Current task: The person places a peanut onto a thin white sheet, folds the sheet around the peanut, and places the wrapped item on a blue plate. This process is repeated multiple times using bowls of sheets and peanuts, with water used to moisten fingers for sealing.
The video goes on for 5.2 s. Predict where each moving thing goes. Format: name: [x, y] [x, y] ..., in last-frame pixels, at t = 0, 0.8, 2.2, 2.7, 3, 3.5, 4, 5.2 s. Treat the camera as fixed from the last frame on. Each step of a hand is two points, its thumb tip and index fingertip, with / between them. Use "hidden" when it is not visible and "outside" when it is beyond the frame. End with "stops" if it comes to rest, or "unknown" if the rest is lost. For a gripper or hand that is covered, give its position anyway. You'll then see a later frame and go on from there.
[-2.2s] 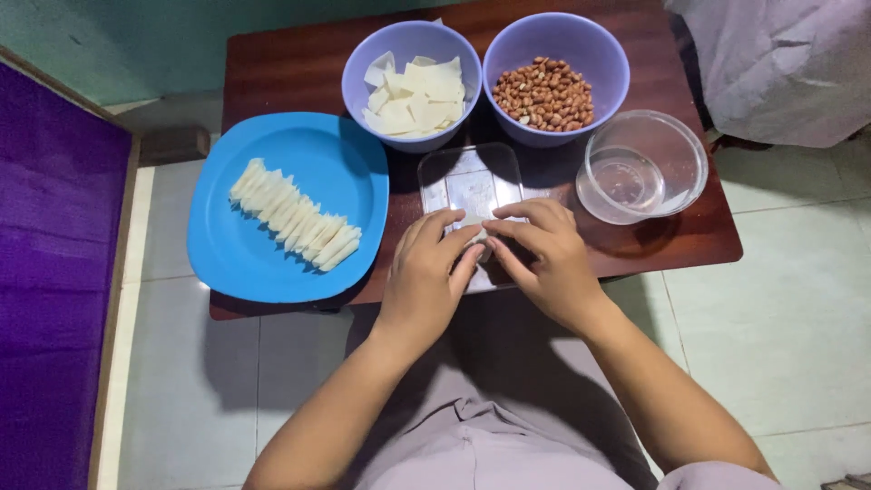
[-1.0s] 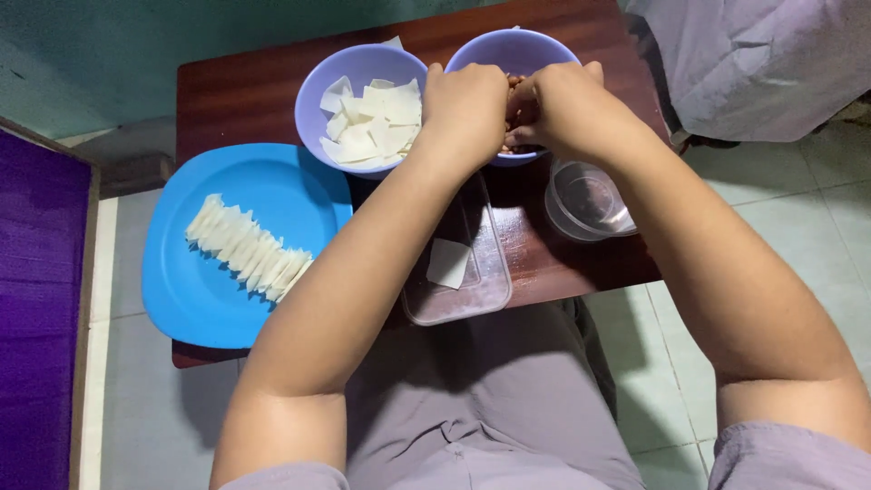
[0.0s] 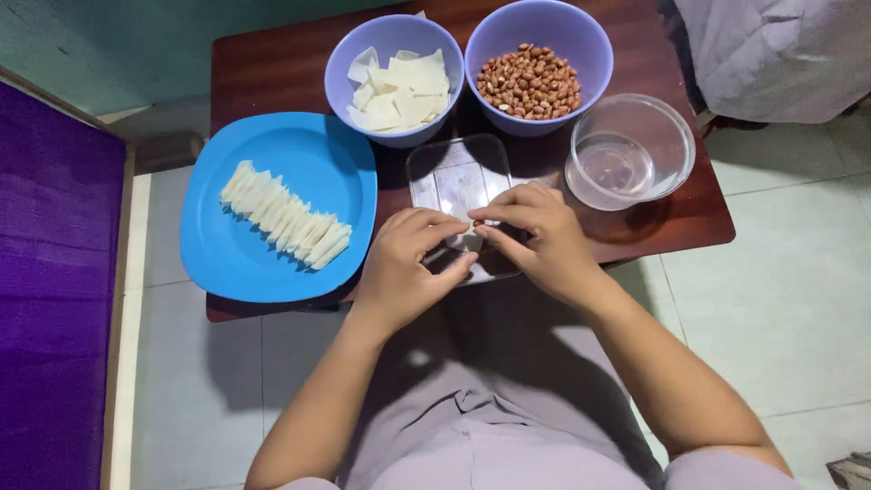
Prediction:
reddish-brown peanut: [475, 223] [464, 240] hidden hidden hidden hidden hidden hidden
left hand: [470, 256]/[469, 231] [465, 257]/[463, 248] [461, 248]/[459, 245] [458, 245]/[456, 242] [462, 249]/[461, 244] [457, 254]/[462, 247] [459, 249]/[461, 239] [463, 245]/[460, 233]
right hand: [477, 232]/[474, 219] [466, 250]/[459, 235] [473, 243]/[464, 235] [470, 253]/[463, 234] [470, 249]/[463, 237] [471, 242]/[465, 236] [472, 239]/[467, 226] [469, 245]/[476, 236]

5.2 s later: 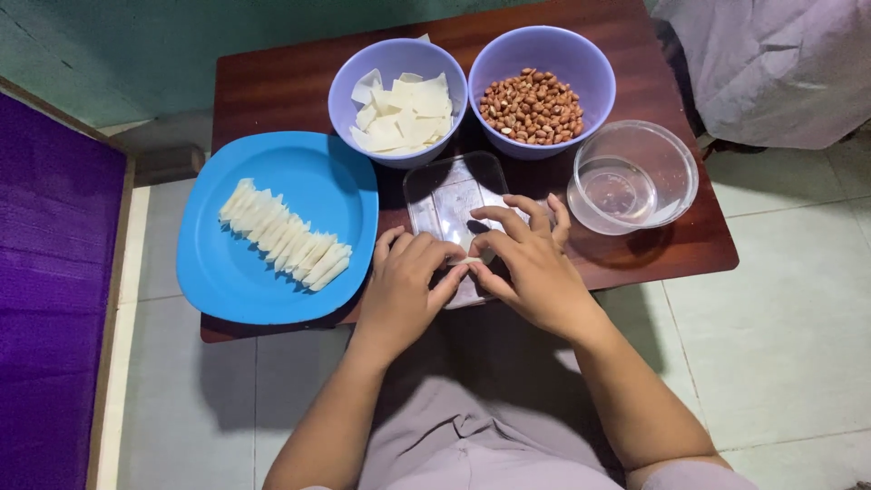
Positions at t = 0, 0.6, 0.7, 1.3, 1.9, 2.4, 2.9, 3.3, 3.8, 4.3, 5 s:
right hand: [472, 267]/[478, 259] [472, 268]/[475, 261] [473, 267]/[474, 261] [473, 263]/[473, 257] [471, 260]/[473, 255] [471, 264]/[472, 257] [495, 265]/[493, 237] [598, 194]/[616, 206] [604, 205]/[603, 195] [501, 254]/[474, 247] [497, 265]/[465, 254]

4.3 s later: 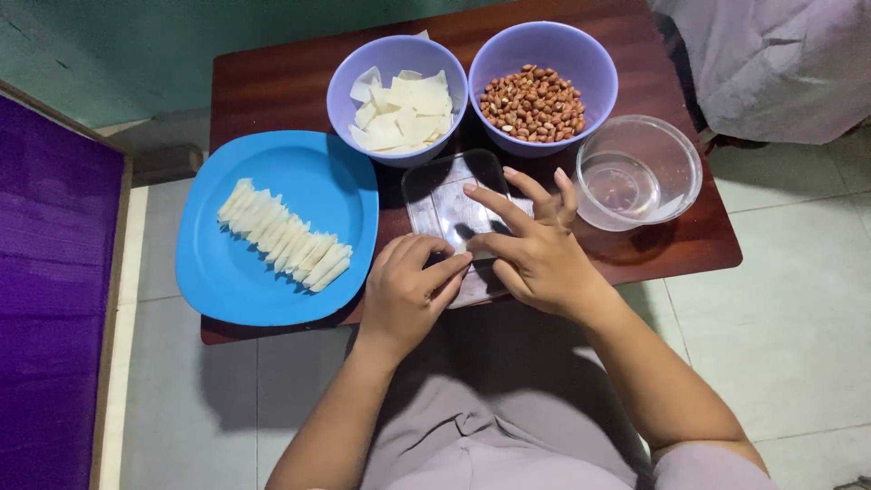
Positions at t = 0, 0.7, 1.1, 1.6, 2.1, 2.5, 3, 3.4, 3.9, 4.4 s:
right hand: [501, 253]/[474, 246] [497, 264]/[465, 253] [500, 258]/[471, 244] [619, 187]/[618, 216] [611, 195]/[616, 205] [502, 255]/[480, 247] [501, 261]/[472, 253] [502, 260]/[466, 248] [484, 264]/[473, 248] [469, 260]/[477, 253]

